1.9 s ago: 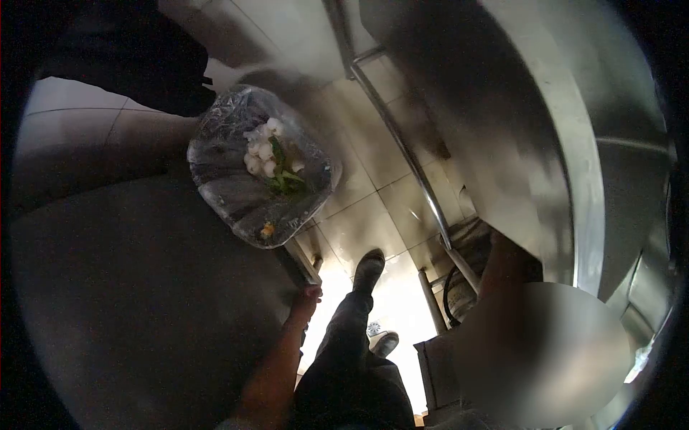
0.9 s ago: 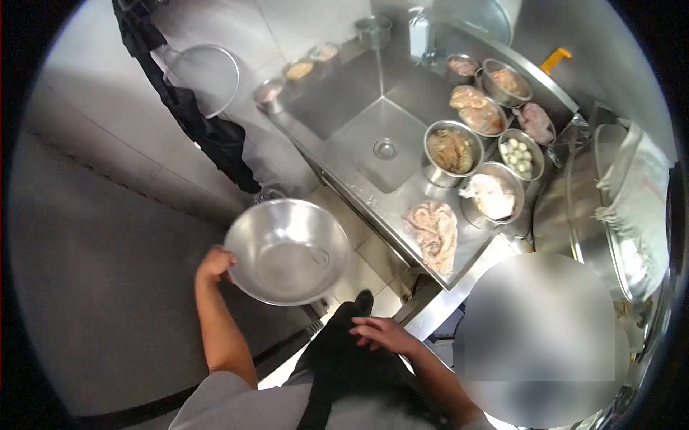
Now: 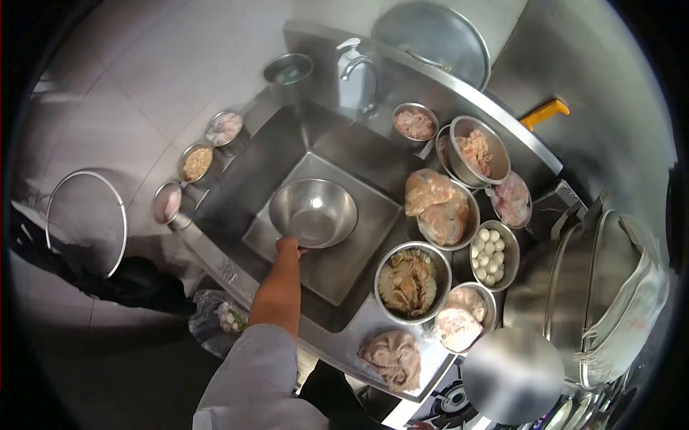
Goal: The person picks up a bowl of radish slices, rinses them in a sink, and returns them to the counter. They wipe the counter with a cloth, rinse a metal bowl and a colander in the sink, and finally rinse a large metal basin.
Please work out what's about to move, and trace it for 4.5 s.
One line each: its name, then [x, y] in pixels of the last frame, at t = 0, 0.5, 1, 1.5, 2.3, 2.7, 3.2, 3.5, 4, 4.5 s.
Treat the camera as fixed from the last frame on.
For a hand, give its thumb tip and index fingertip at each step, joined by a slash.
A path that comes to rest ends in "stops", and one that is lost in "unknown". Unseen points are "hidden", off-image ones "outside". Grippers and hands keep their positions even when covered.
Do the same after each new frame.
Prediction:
left hand: [295, 231]/[292, 232] [361, 139]/[344, 124] [325, 196]/[317, 194] outside unknown
right hand: [414, 429]/[413, 423] [416, 428]/[418, 420] outside outside outside outside outside outside outside outside

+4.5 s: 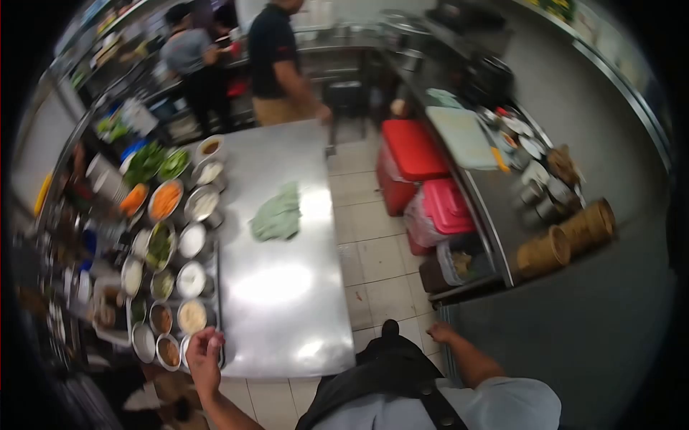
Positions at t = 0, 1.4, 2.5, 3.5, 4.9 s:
small steel bowl: hidden hidden hidden [283, 180] [269, 150]
left hand: [216, 337]/[214, 330] [317, 130]/[312, 131] [262, 133]/[257, 132] [260, 140]/[251, 149] [259, 142]/[248, 147]
right hand: [426, 330]/[431, 332] [392, 171]/[392, 174] [330, 123]/[331, 127] [285, 175]/[285, 180] [272, 148]/[267, 153]

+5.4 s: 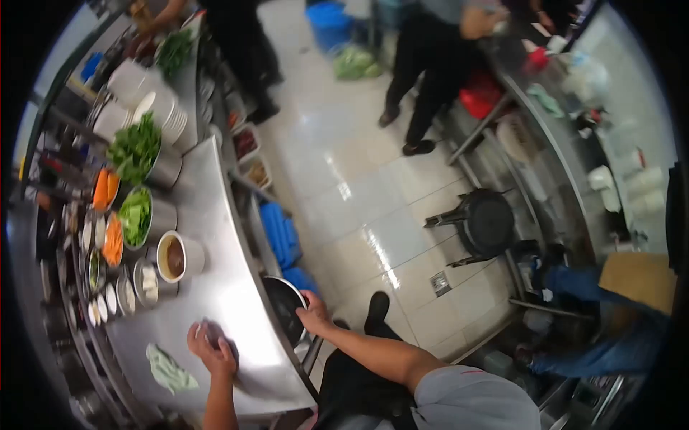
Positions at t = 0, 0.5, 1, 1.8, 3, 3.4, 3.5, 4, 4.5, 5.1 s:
small steel bowl: [284, 312] [348, 322] [377, 344] [361, 360] hidden hidden hidden hidden hidden hidden
left hand: [219, 338]/[204, 324] [243, 413]/[246, 410] [273, 388]/[275, 387] [285, 364]/[285, 361] [278, 371]/[277, 366] [297, 426]/[299, 419] [298, 427]/[300, 419] [320, 417]/[325, 404] [336, 385]/[326, 370] [374, 344]/[370, 340]
right hand: [299, 306]/[298, 291] [381, 320]/[388, 313] [402, 345]/[409, 345] [386, 361]/[394, 358] [351, 349]/[355, 342] [399, 351]/[406, 348] [392, 353]/[399, 350] [398, 370]/[404, 365] [432, 363]/[436, 363] [475, 289]/[475, 289]

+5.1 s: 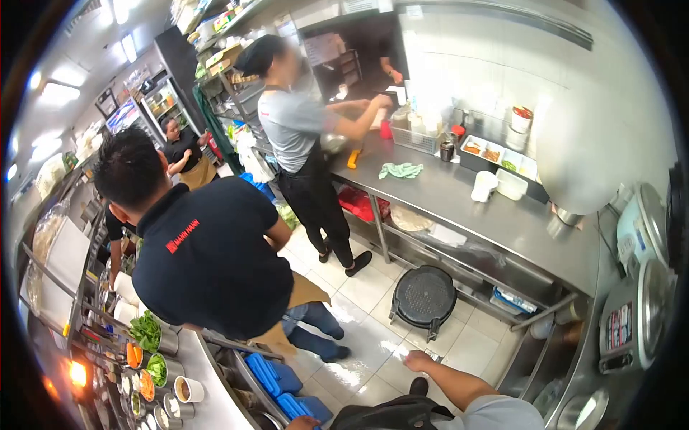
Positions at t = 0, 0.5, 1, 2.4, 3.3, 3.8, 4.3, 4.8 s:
perforated steel colander: [335, 141] [335, 141] [335, 141] [357, 117] outside outside outside outside
left hand: [317, 423]/[319, 422] [296, 360]/[297, 365] [286, 294]/[286, 299] [289, 300]/[291, 303] outside outside outside outside
right hand: [402, 360]/[408, 359] [365, 270]/[366, 268] [362, 108]/[364, 109] [376, 110]/[380, 114] [242, 404]/[241, 409] [197, 426]/[197, 425] outside outside

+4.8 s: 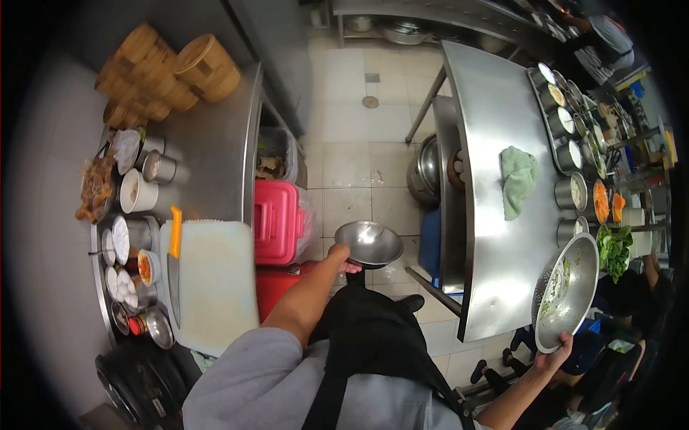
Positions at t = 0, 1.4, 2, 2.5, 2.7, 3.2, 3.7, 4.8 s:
perforated steel colander: [565, 292] [560, 362] [558, 353] [557, 268] [518, 182] [394, 22] outside outside
left hand: [351, 244]/[356, 249] [490, 265]/[487, 262] [483, 273]/[477, 270] [431, 212]/[420, 207] [443, 116]/[443, 120] [357, 10]/[363, 8] outside outside
right hand: [564, 332]/[563, 315] [552, 392]/[552, 391] [553, 382]/[553, 379] [563, 306]/[564, 301] [544, 214]/[543, 208] [445, 20]/[460, 16] outside outside

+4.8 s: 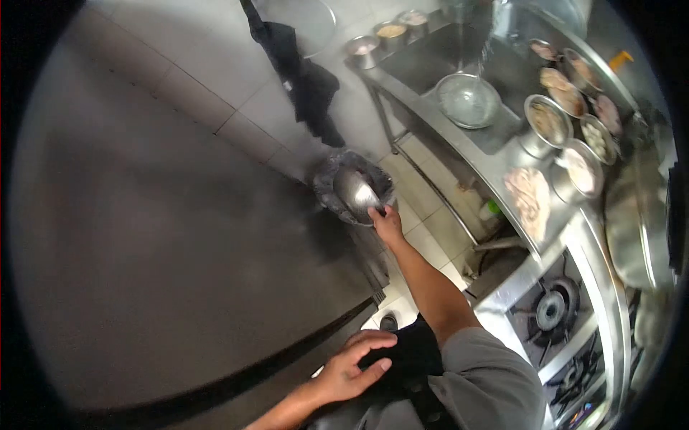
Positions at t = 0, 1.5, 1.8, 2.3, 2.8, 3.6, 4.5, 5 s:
perforated steel colander: [357, 193] [367, 198] [397, 266] [458, 346] [538, 276] [558, 114] stops
left hand: [387, 358]/[392, 339] [376, 303]/[369, 288] [344, 321]/[344, 288] [417, 364]/[426, 343] [398, 304]/[395, 307] [533, 89]/[526, 84] [487, 33]/[485, 35] [466, 44]/[461, 45]
right hand: [370, 208]/[376, 206] [389, 216]/[390, 215] [437, 325]/[441, 315] [483, 378]/[494, 360] [559, 322]/[559, 312] [586, 153]/[584, 159] unknown

